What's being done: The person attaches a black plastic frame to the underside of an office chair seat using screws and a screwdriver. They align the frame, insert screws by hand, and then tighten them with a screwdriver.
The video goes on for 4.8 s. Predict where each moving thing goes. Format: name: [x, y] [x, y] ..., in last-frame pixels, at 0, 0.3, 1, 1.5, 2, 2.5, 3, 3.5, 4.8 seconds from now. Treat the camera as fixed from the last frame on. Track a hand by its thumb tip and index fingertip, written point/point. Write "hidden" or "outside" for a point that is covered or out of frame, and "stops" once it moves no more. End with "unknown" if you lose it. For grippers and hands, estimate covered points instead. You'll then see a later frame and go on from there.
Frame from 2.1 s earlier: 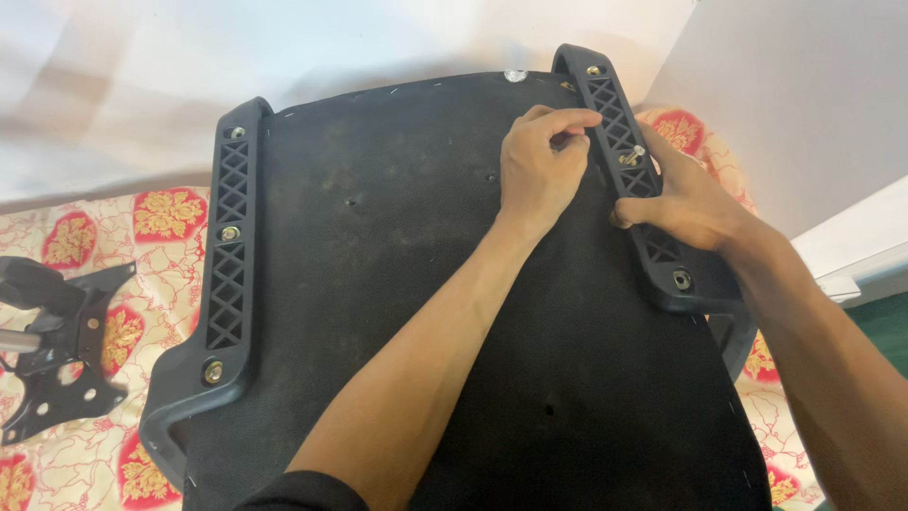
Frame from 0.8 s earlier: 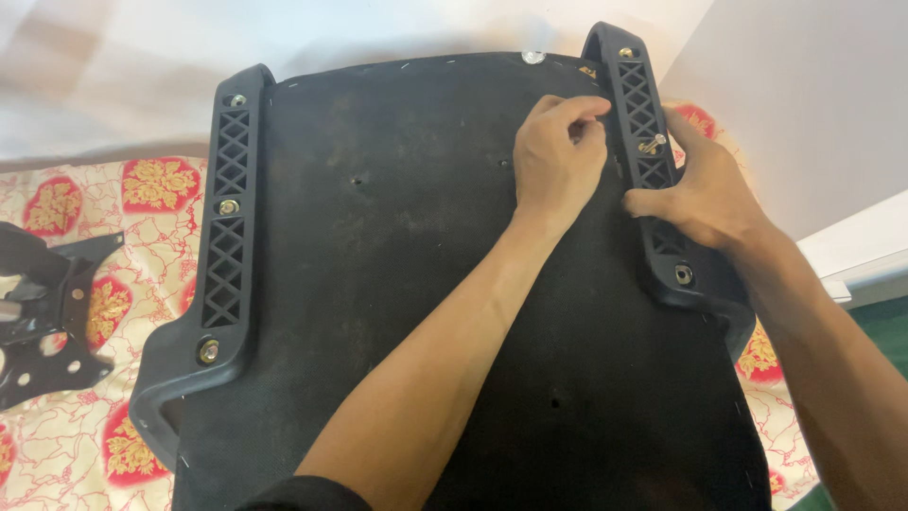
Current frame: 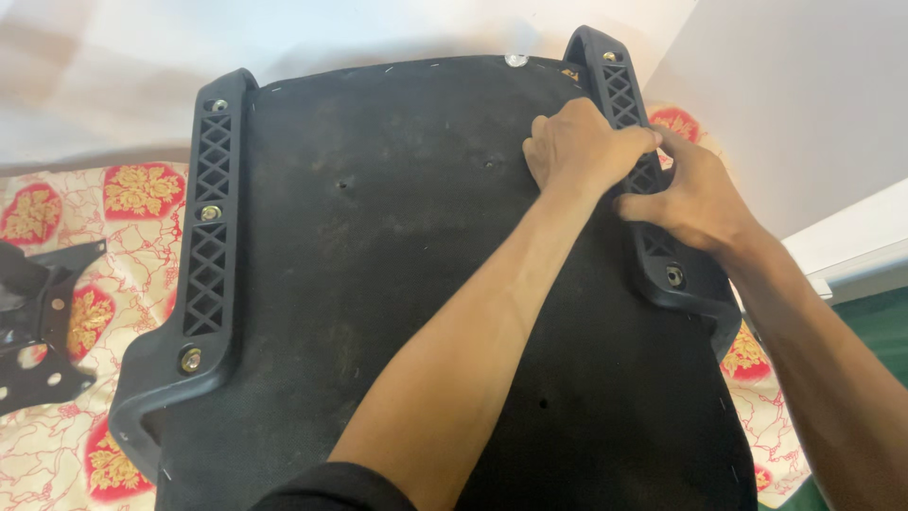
silver screw: [654, 141] [638, 153] [635, 140] [632, 135] [619, 135] [631, 136] [629, 142] [627, 141] hidden
left hand: [657, 136]/[604, 137] [645, 126]/[591, 118] [595, 188]/[582, 153] [592, 214]/[579, 197] [625, 246]/[601, 205] [656, 226]/[607, 159] [653, 228]/[618, 178] [627, 219]/[589, 170] [597, 209]/[577, 179]
right hand: [625, 209]/[635, 141] [627, 211]/[631, 138] [639, 186]/[622, 136] [636, 182]/[619, 129] [638, 172]/[614, 125] [629, 178]/[629, 140] [631, 190]/[637, 145] [629, 183]/[634, 134] [626, 179]/[604, 152]

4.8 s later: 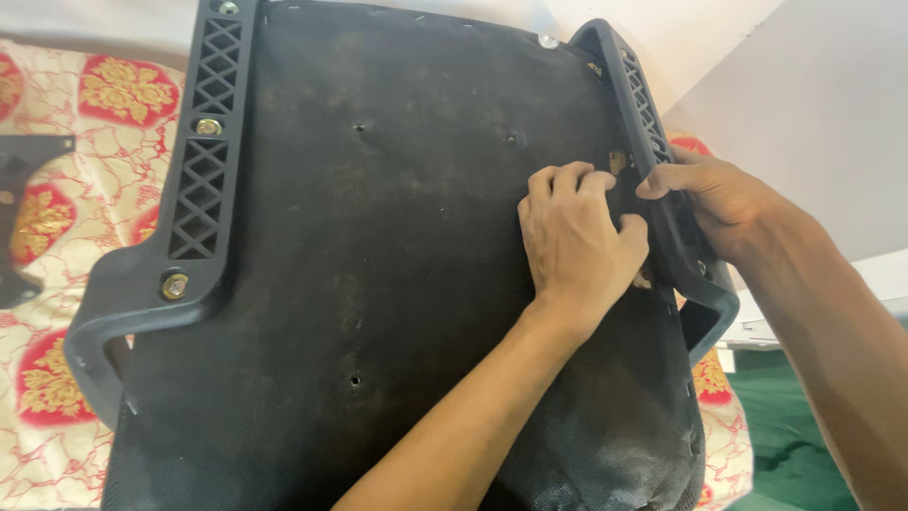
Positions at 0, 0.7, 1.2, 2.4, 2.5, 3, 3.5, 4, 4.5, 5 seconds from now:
black plastic armrest frame: [663, 173] [671, 185] [665, 182] [676, 178] [683, 177] [661, 183] [661, 182] [684, 178] [657, 183] [661, 187]
silver screw: hidden [648, 157] [642, 159] [659, 150] [666, 153] [643, 162] [641, 156] [668, 151] [641, 159] [648, 164]
left hand: [623, 216]/[606, 184] [517, 47]/[469, 67] [521, 55]/[474, 81] [524, 44]/[477, 70] [522, 44]/[474, 71] [527, 46]/[479, 71] stops
right hand: [649, 192]/[627, 163] [641, 206]/[618, 174] [635, 206]/[623, 189] [664, 146]/[647, 157] [678, 144]/[656, 148] [650, 156]/[640, 158] [644, 148]/[635, 151] [675, 142]/[650, 148] [642, 149]/[631, 151] [653, 164]/[676, 135]

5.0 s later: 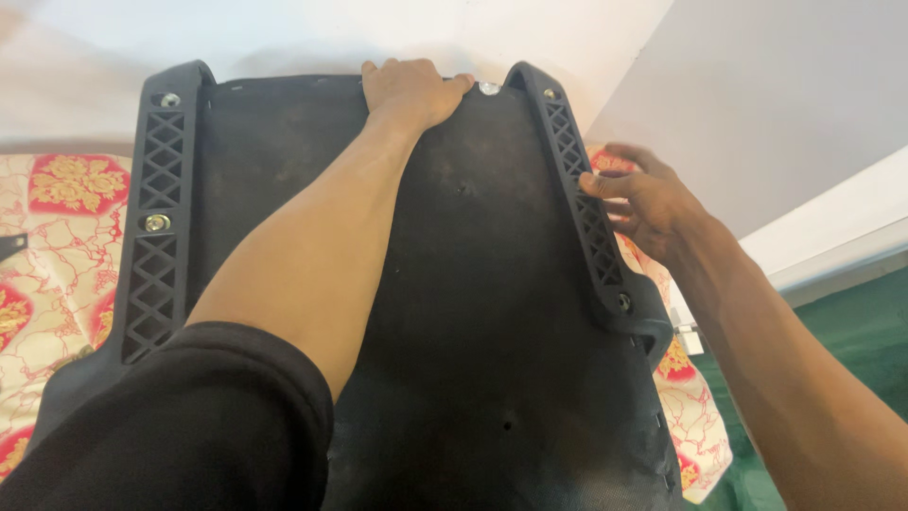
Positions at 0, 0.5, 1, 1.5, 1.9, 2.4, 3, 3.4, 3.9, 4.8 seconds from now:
silver screw: [585, 180] [585, 178] [580, 172] [576, 180] [571, 176] [573, 178] [564, 178] [571, 181] [567, 180] [573, 188]
right hand: [587, 182]/[609, 152] [594, 184]/[595, 170] [574, 168]/[589, 166] [591, 137]/[603, 162] [567, 175]/[583, 175] [577, 178]/[578, 175] [559, 179]/[573, 180] [573, 170]/[573, 168] [561, 182]/[574, 184] [538, 241]/[600, 183]

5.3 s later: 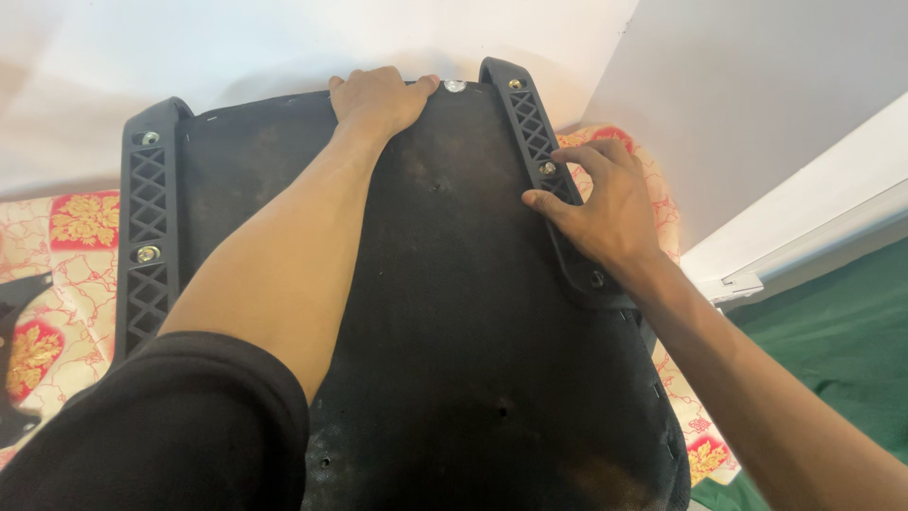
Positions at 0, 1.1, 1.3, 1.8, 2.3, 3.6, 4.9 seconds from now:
right hand: [530, 200]/[558, 156] [538, 166]/[560, 168] [526, 146]/[553, 167] [542, 166]/[558, 158] [533, 156]/[555, 160] [530, 161]/[559, 176] [588, 239]/[585, 229]

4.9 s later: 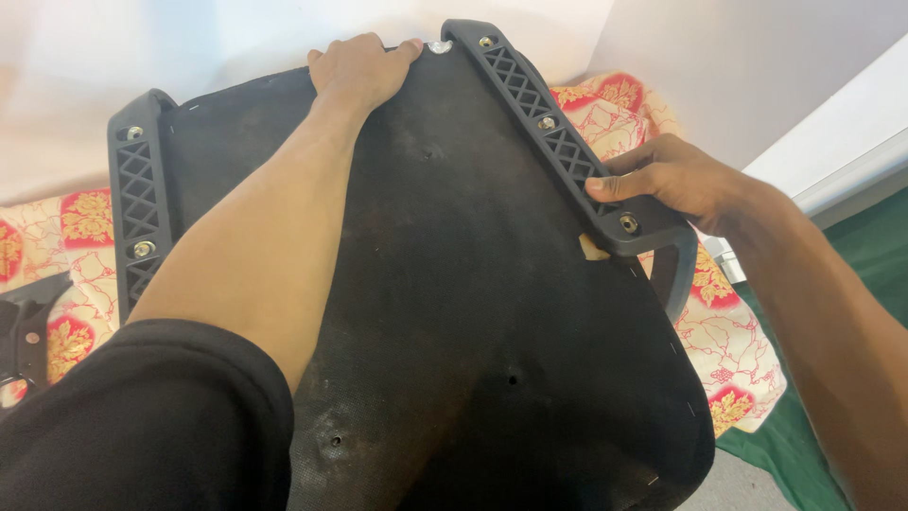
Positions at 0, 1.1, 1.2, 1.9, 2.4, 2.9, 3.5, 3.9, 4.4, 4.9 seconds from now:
black plastic armrest frame: [560, 143] [547, 145] [548, 145] [545, 146] [541, 142] [537, 139] [539, 132] [538, 129] [541, 124] [546, 125]
left hand: [417, 43]/[381, 69] [412, 49]/[380, 75] [411, 50]/[378, 75] [409, 54]/[374, 77] [410, 54]/[376, 78] [410, 57]/[378, 76] [309, 64]/[283, 61] [55, 225]/[56, 228] [163, 382]/[151, 378] [146, 394]/[133, 392]
right hand: [595, 196]/[592, 186] [565, 197]/[565, 185] [565, 194]/[568, 188] [576, 200]/[581, 181] [578, 179]/[570, 166] [547, 177]/[548, 159] [552, 177]/[556, 151] [549, 174]/[555, 145] [553, 167]/[554, 140] [554, 167]/[559, 142]

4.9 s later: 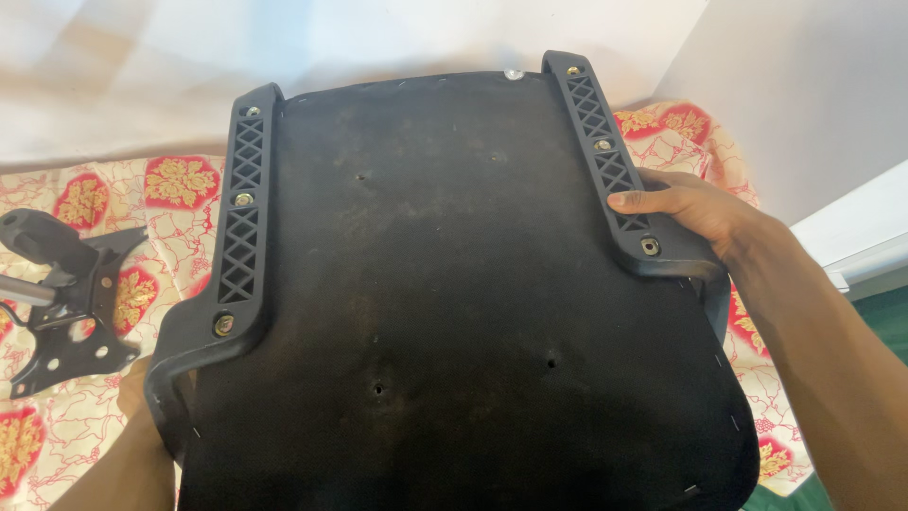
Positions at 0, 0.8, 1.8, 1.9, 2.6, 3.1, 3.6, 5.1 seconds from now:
black plastic armrest frame: [610, 165] [602, 168] [599, 174] [596, 175] [596, 181] stops
left hand: [190, 373]/[179, 370] [164, 326]/[149, 320] [662, 234]/[664, 219] [655, 242]/[662, 224] [646, 243]/[648, 225] [642, 244]/[644, 226] [644, 244]/[640, 228] [641, 244]/[641, 236]
right hand: [614, 205]/[616, 183] [606, 207]/[605, 186] [641, 215]/[606, 189] [641, 221]/[610, 192] [635, 236]/[604, 180] [633, 238]/[606, 180] [632, 238]/[611, 178] [637, 232]/[604, 180]

